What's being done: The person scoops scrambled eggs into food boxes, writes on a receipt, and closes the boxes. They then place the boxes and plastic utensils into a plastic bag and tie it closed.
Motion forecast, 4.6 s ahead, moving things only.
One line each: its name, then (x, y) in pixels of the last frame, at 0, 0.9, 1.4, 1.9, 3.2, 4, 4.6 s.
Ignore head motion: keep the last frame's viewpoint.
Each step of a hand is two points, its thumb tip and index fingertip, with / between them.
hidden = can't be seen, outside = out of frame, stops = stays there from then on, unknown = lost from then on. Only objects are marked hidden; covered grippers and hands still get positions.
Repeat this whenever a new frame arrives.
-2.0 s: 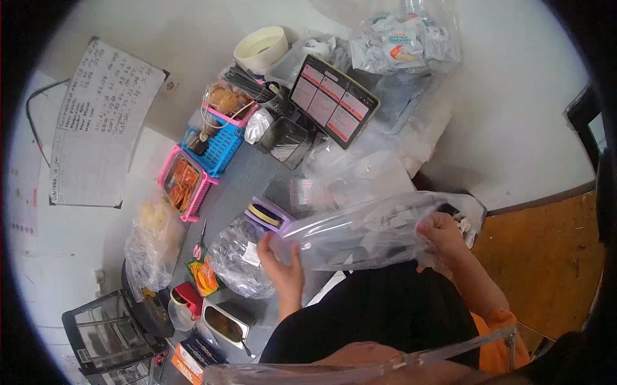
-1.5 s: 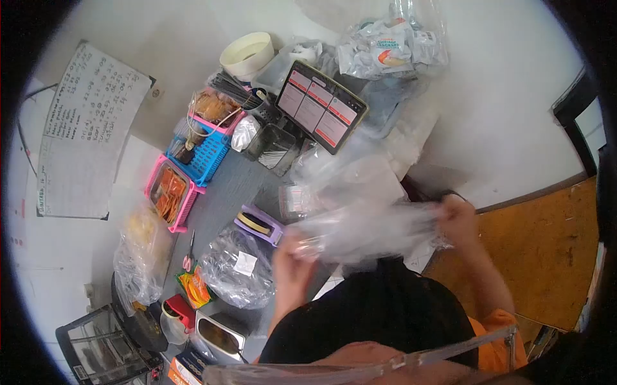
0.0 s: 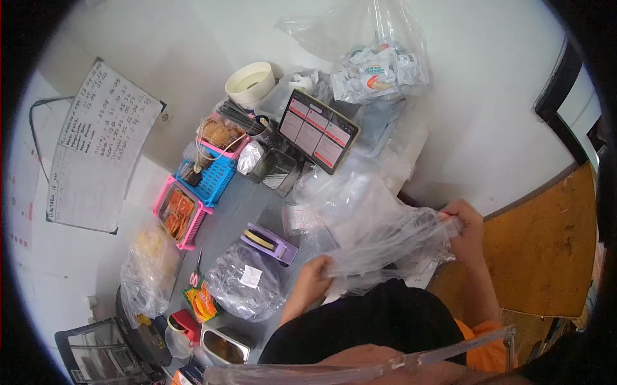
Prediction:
large clear plastic bag: (390, 246) (391, 260) (400, 261) (335, 286) (262, 289) (258, 293) (258, 293)
left hand: (333, 276)/(332, 261) (329, 245)/(327, 235) (309, 274)/(324, 268) (300, 314)/(294, 311) (249, 308)/(232, 320) outside outside
right hand: (439, 222)/(444, 210) (470, 282)/(464, 264) (481, 255)/(466, 244) (374, 245)/(367, 245) (271, 288)/(254, 282) (190, 372)/(199, 370) (186, 375)/(192, 377)

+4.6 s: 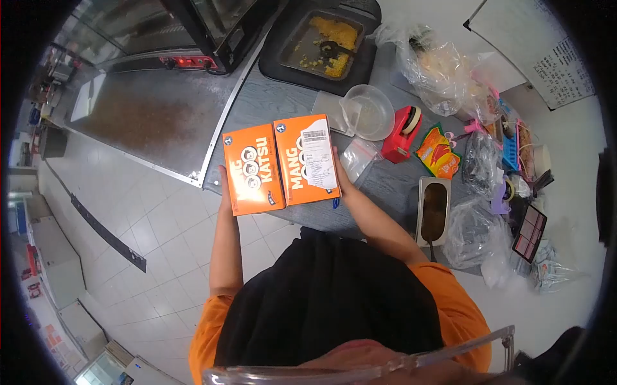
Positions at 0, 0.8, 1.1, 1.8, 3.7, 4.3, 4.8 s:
large clear plastic bag: (472, 231) (472, 231) (477, 226) (487, 214) (495, 249) (485, 259) (485, 259)
orange food box: (254, 169) (338, 214) (478, 244) (482, 248) stops
orange food box with receipt: (307, 160) (431, 201) (510, 249) (490, 246) stops
clear plastic utensil bag: hidden hidden hidden hidden (541, 204) (573, 220) (527, 226)
left hand: (218, 165)/(246, 154) (296, 196)/(328, 193) (438, 217)/(449, 213) (465, 223)/(465, 214) (523, 272)/(530, 266) (545, 256)/(543, 247) (535, 260)/(536, 240)
right hand: (336, 144)/(310, 142) (506, 217)/(479, 193) (536, 251)/(527, 237) (503, 239)/(504, 233) (548, 224)/(547, 221) (585, 235)/(585, 230) (560, 280)/(565, 277)

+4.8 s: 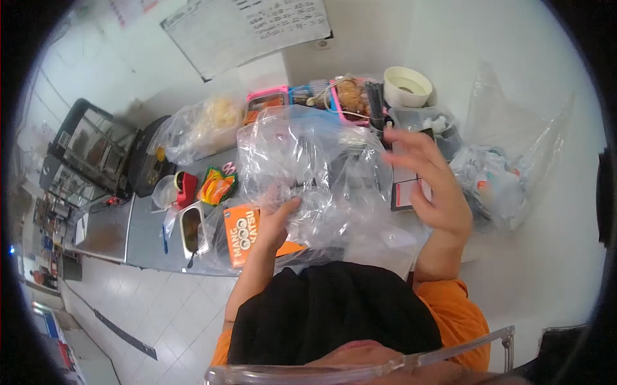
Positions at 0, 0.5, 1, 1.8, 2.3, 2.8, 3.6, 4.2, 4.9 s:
clear plastic utensil bag: (310, 173) (283, 181) (300, 201) (241, 168) (246, 167) stops
bunch of wrapped black plastic spoons: (313, 188) (291, 197) (283, 233) (343, 162) (280, 186) (242, 208) (257, 233) (262, 237) (262, 237)
single wrapped black plastic spoon: hidden hidden hidden hidden (312, 198) (284, 216) (282, 219) (340, 180) (353, 178)
left hand: (299, 202)/(289, 179) (260, 216)/(258, 201) (248, 178)/(249, 166) (205, 148)/(192, 141) (283, 212)/(280, 200) (243, 222)/(236, 214) (246, 245)/(234, 236) (228, 243)/(207, 226) (264, 238)/(270, 226)
right hand: (402, 180)/(382, 161) (281, 200)/(289, 177) (285, 240)/(284, 229) (357, 149)/(363, 136) (287, 194)/(289, 177) (256, 184)/(264, 180) (278, 204)/(278, 201) (337, 176)/(333, 179) (362, 175)/(358, 173)

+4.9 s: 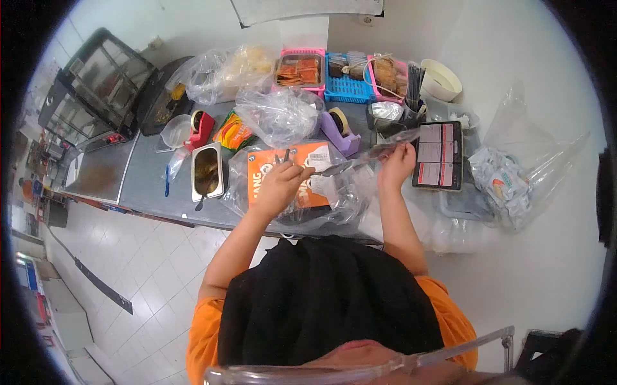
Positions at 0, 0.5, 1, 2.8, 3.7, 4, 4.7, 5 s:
large clear plastic bag: (301, 193) (301, 193) (297, 187) (294, 190) (318, 207) (296, 201) (298, 197) (303, 199)
orange food box: (265, 179) (265, 179) (265, 179) (296, 209) (311, 208) (314, 203) stops
orange food box with receipt: (314, 173) (314, 173) (314, 173) (333, 169) (359, 182) (344, 169) stops
bunch of wrapped black plastic spoons: (291, 183) (291, 183) (291, 183) (318, 189) (376, 179) (377, 173) stops
single wrapped black plastic spoon: (393, 144) (407, 174) stops
small twist tie: hidden hidden hidden hidden hidden hidden (390, 122) (304, 166)
left hand: (301, 184)/(311, 172) (283, 172)/(301, 164) (240, 171)/(236, 170) (285, 152)/(291, 160) (324, 177)/(319, 173) (307, 180)/(299, 179) (299, 188)/(292, 184) (303, 187)/(305, 178)
right hand: (405, 143)/(401, 140) (350, 170)/(359, 160) (352, 168)/(351, 150) (401, 188)/(390, 174) (388, 158)/(382, 159) (380, 136)/(381, 136) (388, 121)/(390, 118) (313, 168)/(311, 164)

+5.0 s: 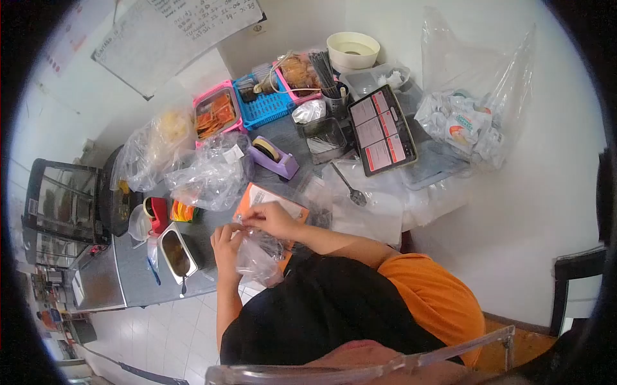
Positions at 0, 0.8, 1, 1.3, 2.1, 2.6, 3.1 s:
small twist tie: (241, 222) (243, 237) (244, 228) (243, 228) (244, 230) hidden hidden
left hand: (248, 243)/(245, 235) (236, 234)/(237, 232) (241, 238)/(238, 235) (241, 239)/(236, 236) (245, 239)/(243, 241) (240, 242)/(236, 242) (237, 240)/(232, 240)
right hand: (249, 220)/(247, 217) (252, 245)/(243, 238) (250, 232)/(243, 227) (250, 233)/(242, 229) (251, 231)/(246, 230) (296, 209)/(296, 209) (339, 132)/(351, 119)

